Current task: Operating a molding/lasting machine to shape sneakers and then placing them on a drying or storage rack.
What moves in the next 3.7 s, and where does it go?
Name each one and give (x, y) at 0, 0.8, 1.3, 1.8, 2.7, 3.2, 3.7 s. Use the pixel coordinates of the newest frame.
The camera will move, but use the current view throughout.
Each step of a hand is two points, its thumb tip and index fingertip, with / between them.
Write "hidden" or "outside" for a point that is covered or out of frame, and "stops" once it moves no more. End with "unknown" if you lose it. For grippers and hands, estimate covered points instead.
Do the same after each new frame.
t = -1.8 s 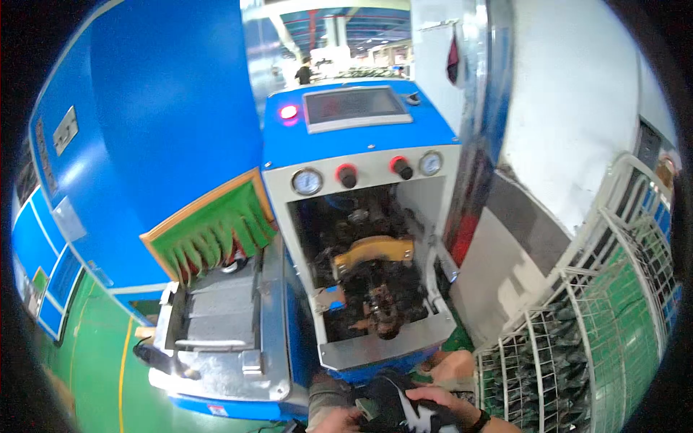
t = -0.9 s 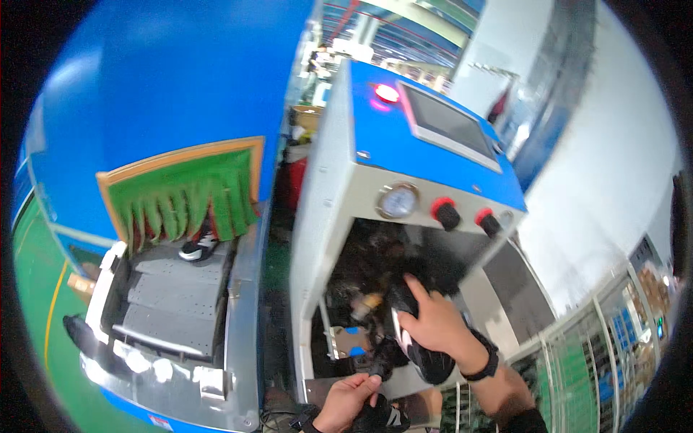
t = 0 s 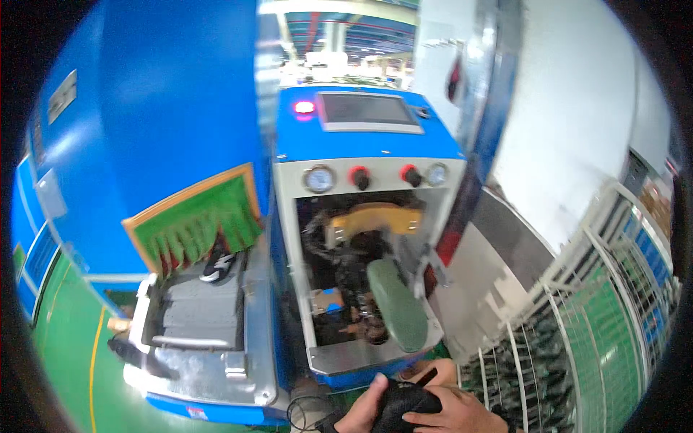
black and white sneaker: (219, 263) (219, 263) (219, 263) (219, 263) (219, 263) (218, 273) (341, 379)
green shoe last: (396, 304) (507, 399) hidden hidden hidden hidden hidden
left hand: (381, 375)/(410, 384) (351, 428)/(350, 420) (399, 426)/(399, 415) unknown
right hand: (423, 424)/(417, 404) (520, 410)/(506, 404) outside (433, 361)/(429, 368) (414, 398)/(418, 403) (421, 408)/(421, 404) (343, 412)/(359, 359)

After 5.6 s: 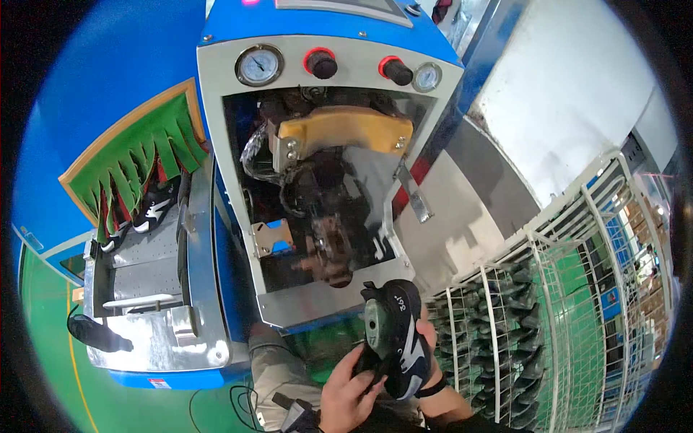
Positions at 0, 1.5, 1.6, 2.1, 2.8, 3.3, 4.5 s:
black and white sneaker: (398, 338) (364, 214) (355, 219) (378, 381) hidden hidden hidden
green shoe last: (375, 325) hidden hidden (346, 244) (515, 420) hidden hidden
left hand: (386, 381)/(371, 372) (340, 329)/(340, 332) (345, 332)/(344, 329) (348, 380)/(354, 377) (363, 398)/(364, 392) (312, 384)/(315, 382) (119, 258)/(92, 239)
right hand: (424, 320)/(392, 299) (354, 222)/(369, 158) (364, 278)/(372, 224) (356, 281)/(352, 254) (518, 428)/(515, 417) (516, 411)/(510, 411) (382, 345)/(381, 336)

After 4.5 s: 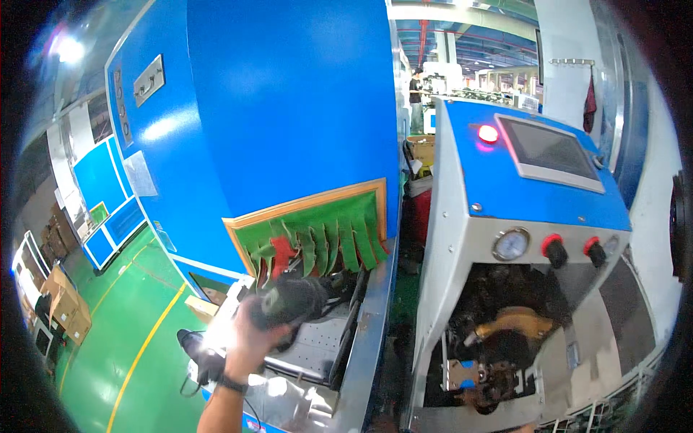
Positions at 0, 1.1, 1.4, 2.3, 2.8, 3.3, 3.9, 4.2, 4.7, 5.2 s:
black and white sneaker: (290, 304) (546, 378) (529, 361) outside outside outside outside hidden hidden hidden
green shoe last: (273, 303) (511, 359) (514, 364) (521, 377) (518, 387) hidden hidden hidden hidden hidden
left hand: (288, 332)/(261, 304) (481, 432)/outside (473, 411)/(476, 420) outside outside outside outside unknown
right hand: outside (537, 384)/(556, 331) (520, 360)/(534, 312) outside (537, 422)/(541, 387) unknown

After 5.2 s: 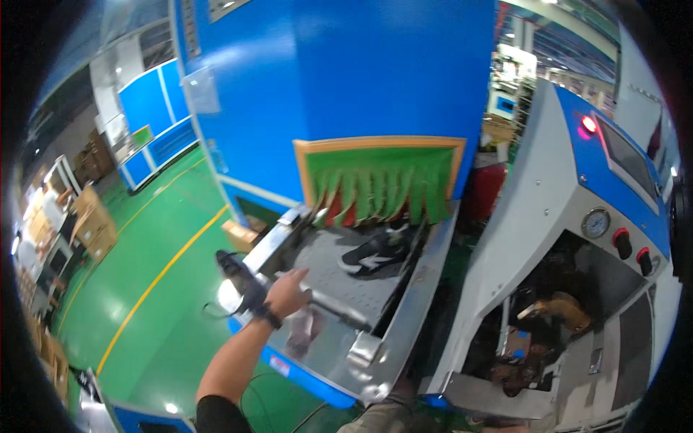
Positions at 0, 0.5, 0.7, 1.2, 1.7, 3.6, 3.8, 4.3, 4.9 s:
black and white sneaker: (377, 252) (379, 263) (366, 354) (449, 422) (560, 414) outside hidden hidden hidden
green shoe last: hidden hidden (362, 326) (447, 365) (542, 394) (532, 357) outside hidden hidden
left hand: (310, 292)/(307, 272) (383, 278)/(362, 267) (378, 370)/(364, 345) outside outside outside outside outside (354, 291)/(342, 293)
right hand: outside (488, 432)/(492, 420) (453, 430)/(460, 406) (435, 424)/(452, 392) (552, 428)/(588, 382) (547, 386)/(545, 361) outside unknown

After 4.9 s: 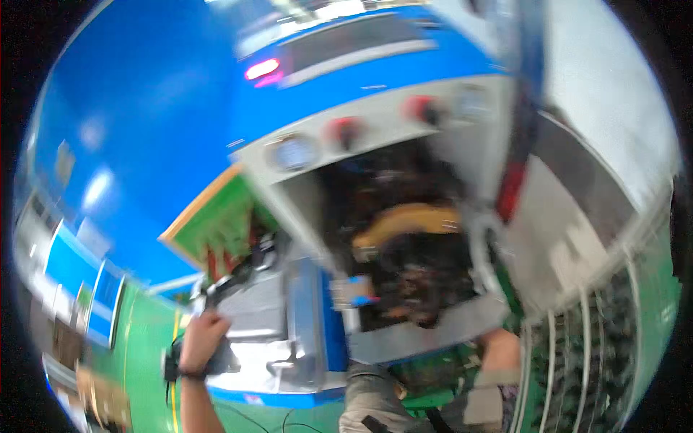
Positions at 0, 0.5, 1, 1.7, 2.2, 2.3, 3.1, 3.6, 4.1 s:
black and white sneaker: (222, 292) (220, 314) (245, 339) (451, 418) (439, 282) (440, 281) (421, 260) (416, 261) (422, 392)
green shoe last: hidden hidden (243, 352) (407, 401) hidden hidden hidden hidden (426, 285)
left hand: (225, 325)/(223, 331) (246, 289)/(243, 295) (234, 367)/(245, 382) (416, 431)/outside (406, 342)/(408, 359) (410, 340)/(411, 357) (393, 351)/(401, 359) (435, 283)/(394, 245) (385, 386)/(395, 377)
right hand: outside (507, 386)/(509, 373) (370, 399)/(372, 353) (451, 387)/(444, 396) (424, 281)/(419, 220) (419, 282)/(412, 229) (404, 264)/(409, 208) (424, 310)/(461, 258) (450, 422)/(456, 408)

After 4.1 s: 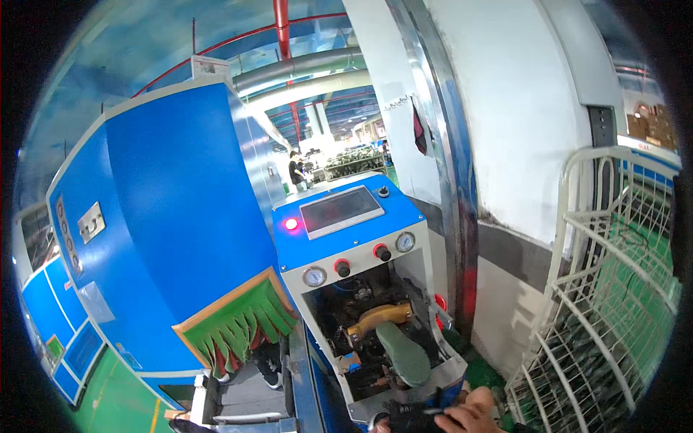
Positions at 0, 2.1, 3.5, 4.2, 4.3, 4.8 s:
black and white sneaker: (269, 368) (269, 368) (269, 368) (265, 378) (262, 378) (384, 410)
green shoe last: hidden hidden hidden (257, 365) (252, 367) (308, 370)
left hand: (385, 427)/(392, 424) outside unknown

